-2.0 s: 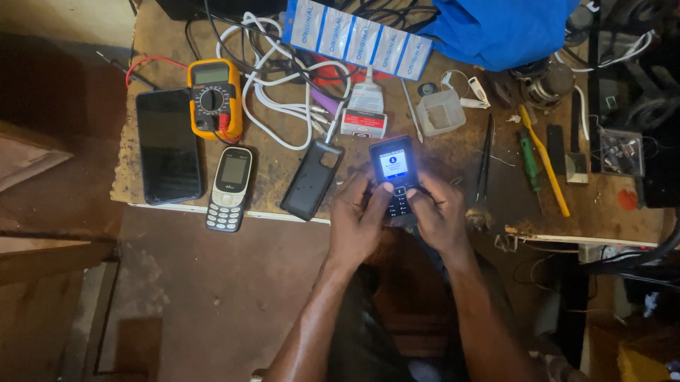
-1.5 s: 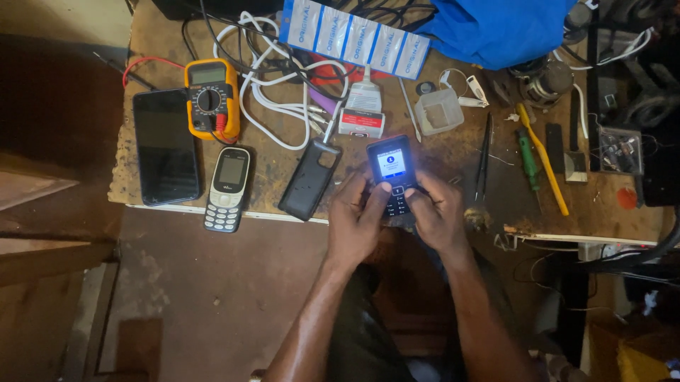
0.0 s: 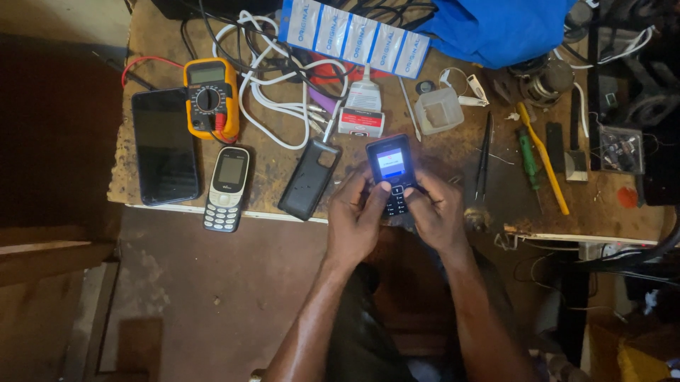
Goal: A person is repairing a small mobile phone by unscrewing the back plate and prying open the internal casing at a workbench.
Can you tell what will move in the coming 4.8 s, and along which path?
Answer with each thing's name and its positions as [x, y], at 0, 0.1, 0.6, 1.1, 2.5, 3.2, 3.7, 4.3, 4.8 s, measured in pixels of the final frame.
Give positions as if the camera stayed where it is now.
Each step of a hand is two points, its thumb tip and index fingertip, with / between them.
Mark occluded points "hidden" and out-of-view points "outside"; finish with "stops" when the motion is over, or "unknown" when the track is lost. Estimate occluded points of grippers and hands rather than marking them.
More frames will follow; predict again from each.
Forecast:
right hand: [404, 187]/[394, 177] [405, 188]/[394, 178] [404, 187]/[393, 182] [407, 185]/[395, 177] [405, 186]/[396, 184] [404, 185]/[395, 181] [402, 187]/[400, 197] [409, 184]/[399, 188] [407, 185]/[394, 183]

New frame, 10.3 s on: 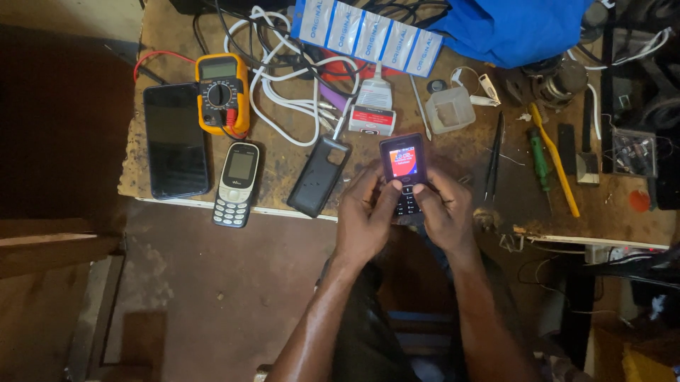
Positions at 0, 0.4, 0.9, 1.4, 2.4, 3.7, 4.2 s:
red and black keypad phone: [406, 178] [406, 178] [406, 178] [406, 180] [401, 174] [393, 174] [395, 172]
left hand: [397, 180]/[400, 161] [398, 180]/[401, 161] [397, 181]/[400, 159] [397, 180]/[401, 160] [391, 176]/[387, 153] [382, 178]/[402, 155] [383, 177]/[403, 155]
right hand: [416, 182]/[405, 178] [416, 183]/[404, 177] [414, 183]/[402, 176] [414, 184]/[404, 173] [398, 203]/[401, 165] [402, 197]/[408, 173] [405, 203]/[419, 185]

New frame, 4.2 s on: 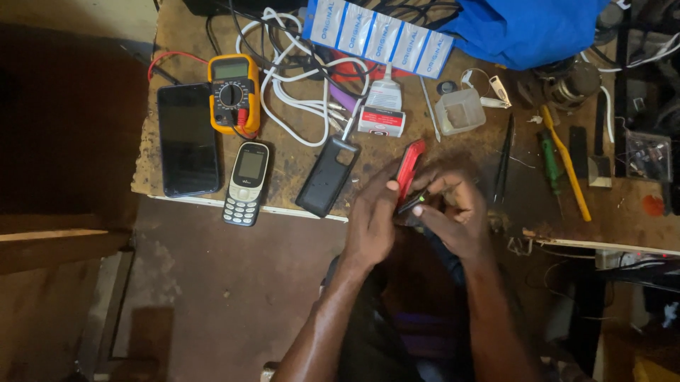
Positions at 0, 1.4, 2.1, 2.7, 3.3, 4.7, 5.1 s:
red and black keypad phone: [405, 175] [294, 173] [280, 169] [304, 167] [382, 180] [369, 178] [373, 180]
black phone back cover: [328, 176] [328, 176] [349, 189] [422, 194] [439, 189] stops
black phone battery with green stripe: [411, 204] [413, 134] stops
green-handled screwdriver: [550, 168] [550, 168] [550, 168] [550, 168] [550, 168] [508, 204] [506, 206]
left hand: [393, 179]/[413, 158] [280, 194]/[299, 160] [266, 189]/[287, 158] [295, 186]/[317, 163] [362, 181]/[402, 169] [348, 178]/[390, 159] [352, 178]/[395, 162]
right hand: [414, 205]/[428, 188] [360, 197]/[345, 185] [367, 200]/[358, 200] [445, 215]/[433, 203] [557, 184]/[559, 168] [509, 208]/[552, 198] [507, 207]/[547, 195]

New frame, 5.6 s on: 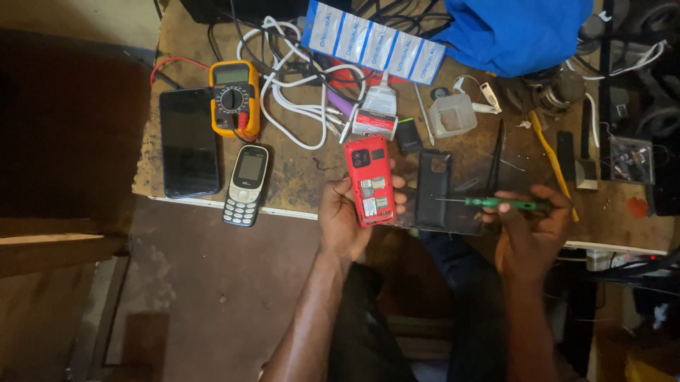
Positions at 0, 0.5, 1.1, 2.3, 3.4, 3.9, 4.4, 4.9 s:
red and black keypad phone: [370, 180] [371, 181] [367, 179] [376, 184] [394, 218] [396, 218] [395, 217] [386, 218]
green-handled screwdriver: [497, 203] [498, 203] [497, 200] [502, 197] [466, 196] [470, 198] [476, 205] [441, 217]
left hand: [349, 179]/[392, 164] [350, 179]/[393, 164] [346, 177]/[387, 162] [352, 181]/[395, 181] [388, 205]/[423, 175] [392, 211]/[425, 173] [394, 211]/[423, 171] [389, 214]/[411, 175]
right hand: [503, 205]/[536, 192] [503, 204]/[535, 192] [496, 206]/[532, 197] [509, 203]/[537, 196] [466, 203]/[499, 187] [473, 206]/[506, 192] [479, 211]/[515, 203] [457, 233]/[462, 239]

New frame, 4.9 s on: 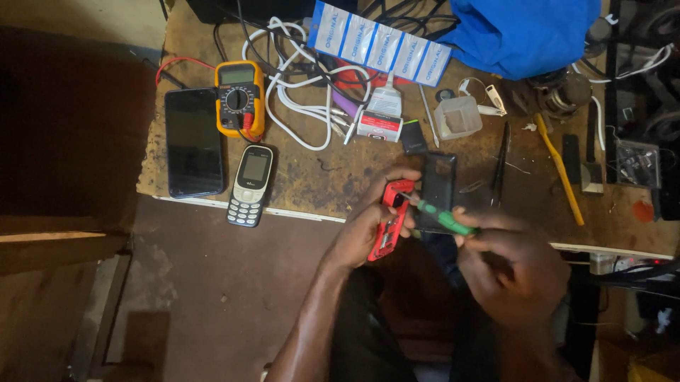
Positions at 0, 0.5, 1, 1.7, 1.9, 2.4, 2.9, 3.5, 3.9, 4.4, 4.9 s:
left hand: [393, 217]/[415, 177] [403, 210]/[412, 185] [401, 206]/[412, 183] [394, 214]/[411, 186] [391, 219]/[408, 184] [391, 215]/[408, 181] [395, 213]/[409, 178] [391, 214]/[404, 178] stops
right hand: [462, 236]/[467, 242] [457, 235]/[462, 226] [445, 234]/[453, 222] [438, 233]/[455, 211] [440, 222]/[455, 215] [432, 221]/[457, 203] [449, 220]/[473, 206] [429, 224]/[440, 219] stops

